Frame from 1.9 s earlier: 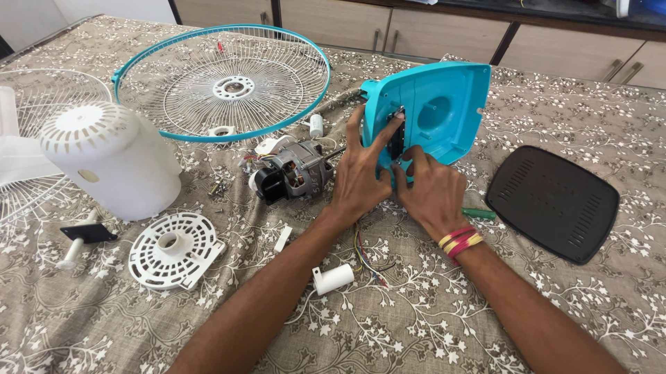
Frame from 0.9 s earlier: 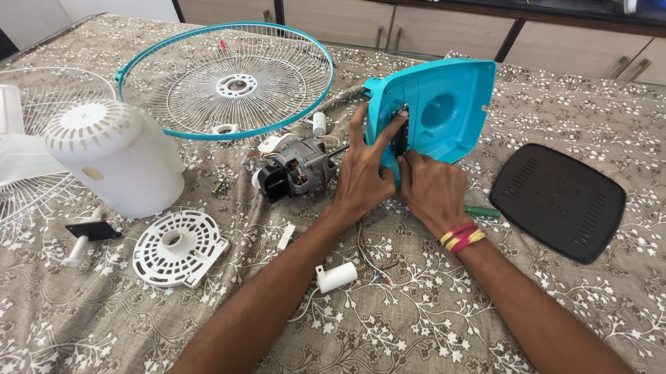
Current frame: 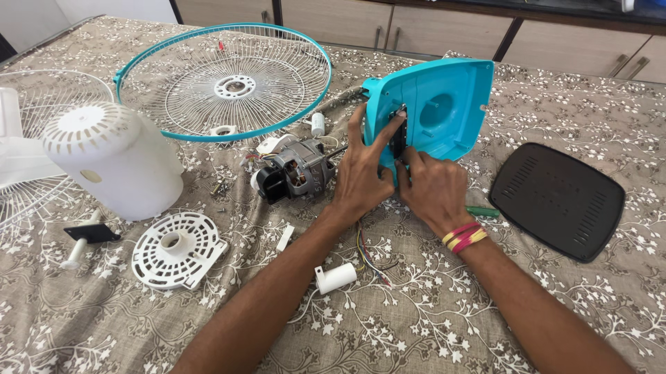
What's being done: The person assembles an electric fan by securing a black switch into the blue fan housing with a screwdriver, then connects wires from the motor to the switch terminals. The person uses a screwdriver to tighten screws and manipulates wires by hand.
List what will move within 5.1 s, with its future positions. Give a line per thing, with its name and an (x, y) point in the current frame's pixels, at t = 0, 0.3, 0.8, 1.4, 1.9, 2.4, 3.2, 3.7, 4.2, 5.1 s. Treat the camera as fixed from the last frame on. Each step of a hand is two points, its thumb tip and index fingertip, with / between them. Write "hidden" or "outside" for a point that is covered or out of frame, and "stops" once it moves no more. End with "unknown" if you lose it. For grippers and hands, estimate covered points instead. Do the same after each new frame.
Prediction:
green-handled screwdriver: (473, 210) (473, 210) (459, 212) (453, 170) (440, 175) (440, 176) (438, 175) (437, 176) (437, 177) (435, 181)
left hand: (380, 171)/(401, 114) (384, 167)/(401, 113) (393, 166)/(402, 115) (396, 169)/(401, 118) stops
right hand: (398, 163)/(407, 161) (399, 156)/(405, 171) (451, 222)/(453, 205) (458, 175)/(453, 166) (438, 179)/(441, 173) (438, 178)/(438, 170) (436, 177)/(437, 167) (434, 181)/(441, 170) (428, 179)/(437, 173) (429, 184)/(439, 177)

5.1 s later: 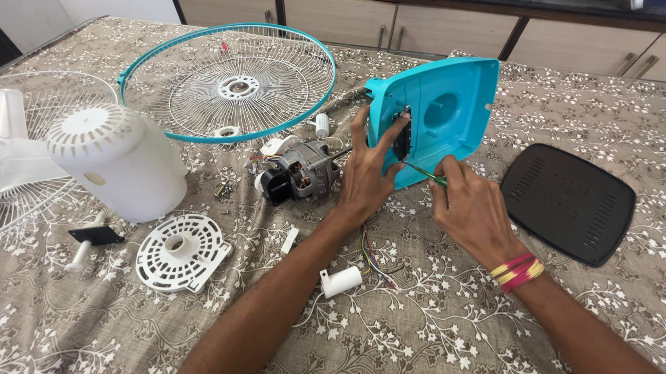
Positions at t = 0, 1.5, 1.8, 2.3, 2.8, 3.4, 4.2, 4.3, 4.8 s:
green-handled screwdriver: (440, 181) (432, 176) (429, 178) (431, 174) (424, 175) (434, 181) (417, 175) (419, 177) (434, 177)
left hand: (403, 168)/(406, 116) (402, 167)/(403, 114) (400, 166)/(401, 114) (400, 167)/(401, 116) (401, 166)/(400, 115) (396, 164)/(398, 115) (381, 164)/(396, 114) (378, 160)/(396, 113) (386, 161)/(394, 113)
right hand: (434, 183)/(444, 177) (427, 177)/(440, 176) (429, 170)/(427, 191) (433, 182)/(434, 170) (425, 182)/(432, 179) (417, 177)/(431, 173) (420, 177)/(419, 188) (416, 174)/(414, 179) (425, 177)/(427, 175)

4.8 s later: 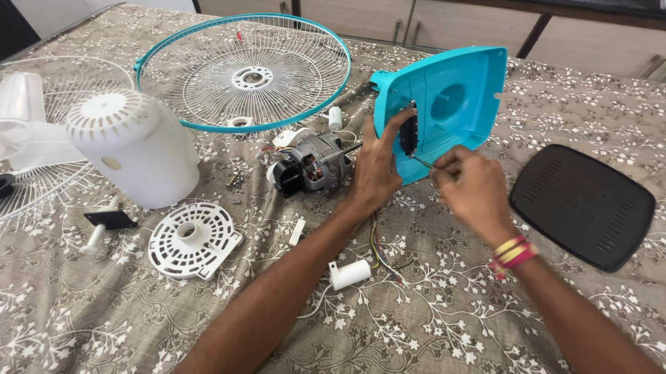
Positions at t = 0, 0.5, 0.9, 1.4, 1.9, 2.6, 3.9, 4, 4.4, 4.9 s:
blue plastic fan base housing: (440, 109) (441, 114) (440, 111) (436, 110) (435, 112) (435, 109) (437, 108) (439, 111) (446, 119) (457, 134)
green-handled screwdriver: (446, 175) (425, 169) (424, 167) (421, 164) (423, 171) (424, 163) (437, 182) (437, 167) (544, 120) hidden
left hand: (399, 157)/(410, 109) (405, 159)/(410, 108) (412, 160)/(408, 109) (397, 162)/(405, 108) (416, 162)/(405, 110) (394, 158)/(406, 108) (379, 160)/(405, 107) (378, 159)/(406, 108) (374, 157)/(405, 111) (371, 158)/(393, 93)
right hand: (437, 175)/(440, 173) (436, 183)/(438, 179) (422, 164)/(427, 168) (435, 174)/(436, 174) (423, 161)/(419, 171) (430, 169)/(434, 167) (424, 156)/(418, 170) (426, 155)/(421, 165) (504, 123)/(530, 117) (504, 147)/(513, 135)

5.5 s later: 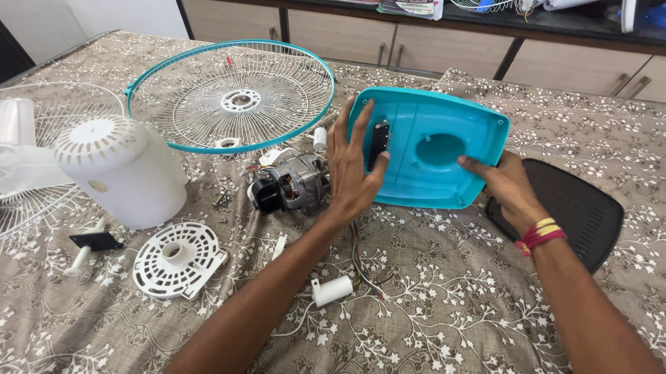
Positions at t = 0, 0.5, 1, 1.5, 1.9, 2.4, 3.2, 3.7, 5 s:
blue plastic fan base housing: (429, 149) (426, 148) (426, 148) (426, 148) (426, 154) (434, 159) (434, 172) (495, 187) (535, 179)
green-handled screwdriver: hidden (507, 186) (514, 253) (506, 276) stops
grey metal fan motor: (290, 184) (290, 184) (296, 185) (296, 184) (285, 190) (274, 192) (264, 193) (250, 207) (254, 202)
multicoloured motor wire bundle: (355, 247) (355, 247) (355, 247) (355, 247) (355, 247) (355, 247) (355, 247) (355, 247) (365, 216)
left hand: (383, 158)/(367, 102) (311, 85)/(322, 79) (321, 203)/(305, 159) (314, 211)/(309, 156) (284, 232)/(311, 174) (259, 213)/(300, 167) (274, 220)/(277, 180) (278, 209)/(258, 197) (361, 274)/(387, 273)
right hand: (462, 163)/(470, 155) (509, 183)/(502, 194) (464, 222)/(459, 202) (441, 201)/(441, 190) (461, 169)/(469, 94) (492, 136)/(483, 108) (480, 156)/(478, 112) (508, 145)/(497, 130) (532, 130)/(526, 119)

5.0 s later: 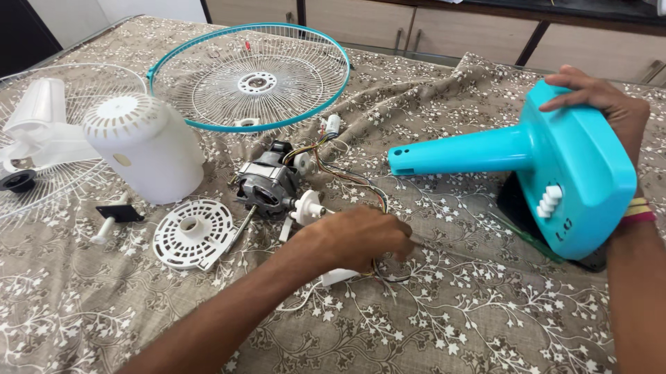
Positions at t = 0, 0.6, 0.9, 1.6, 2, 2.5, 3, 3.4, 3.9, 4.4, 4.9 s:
blue plastic fan base housing: (557, 166) (567, 167) (567, 167) (567, 167) (567, 167) (567, 167) (567, 167) (567, 167) (566, 165) (566, 137) (547, 142)
multicoloured motor wire bundle: (380, 195) (376, 187) (387, 183) (405, 198) (402, 199) (400, 196) (403, 196) (401, 189) (380, 180) (375, 134) (395, 114)
left hand: (373, 258)/(399, 257) (400, 203)/(393, 216) (400, 183)/(390, 197) (380, 199)/(390, 201) (390, 194)/(389, 200) (382, 199)/(385, 208) (376, 212)/(388, 205) (385, 195)/(389, 198) (387, 183)/(384, 185) (371, 140)/(377, 149) (386, 126)/(383, 121)
right hand: (557, 117)/(550, 105) (549, 107)/(530, 107) (394, 215)/(387, 159) (412, 199)/(434, 217) (397, 213)/(397, 169) (414, 206)/(411, 198) (426, 209)/(420, 198) (431, 203)/(431, 174) (446, 179)/(420, 133) (457, 149)/(452, 90) (439, 152)/(438, 86)

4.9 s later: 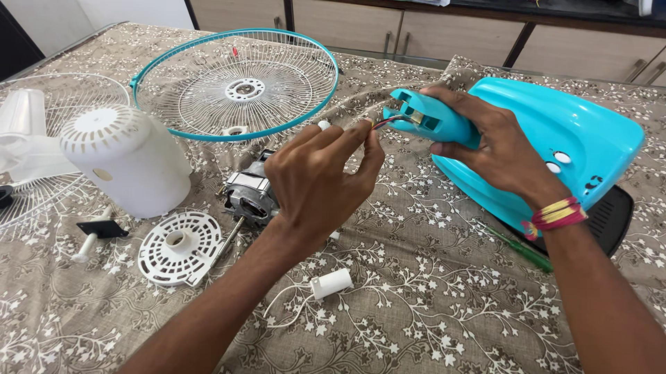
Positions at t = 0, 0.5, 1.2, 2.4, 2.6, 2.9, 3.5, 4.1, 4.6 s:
blue plastic fan base housing: (533, 149) (526, 152) (523, 155) (519, 156) (518, 155) (518, 158) stops
multicoloured motor wire bundle: (379, 125) (384, 133) (295, 167) (356, 143) (351, 146) (347, 148) (346, 149) (354, 154) (351, 145)
left hand: (373, 134)/(370, 128) (376, 146)/(368, 137) (372, 160)/(370, 154) (369, 143)/(370, 134) (370, 147)/(374, 145) (369, 146)/(371, 141) (364, 148)/(353, 144) (380, 158)/(368, 149) (341, 147)/(346, 133)
right hand: (427, 158)/(424, 92) (413, 168)/(406, 103) (405, 171)/(397, 108) (406, 170)/(397, 105) (406, 173)/(394, 110) (403, 174)/(392, 110) (399, 174)/(387, 115) stops

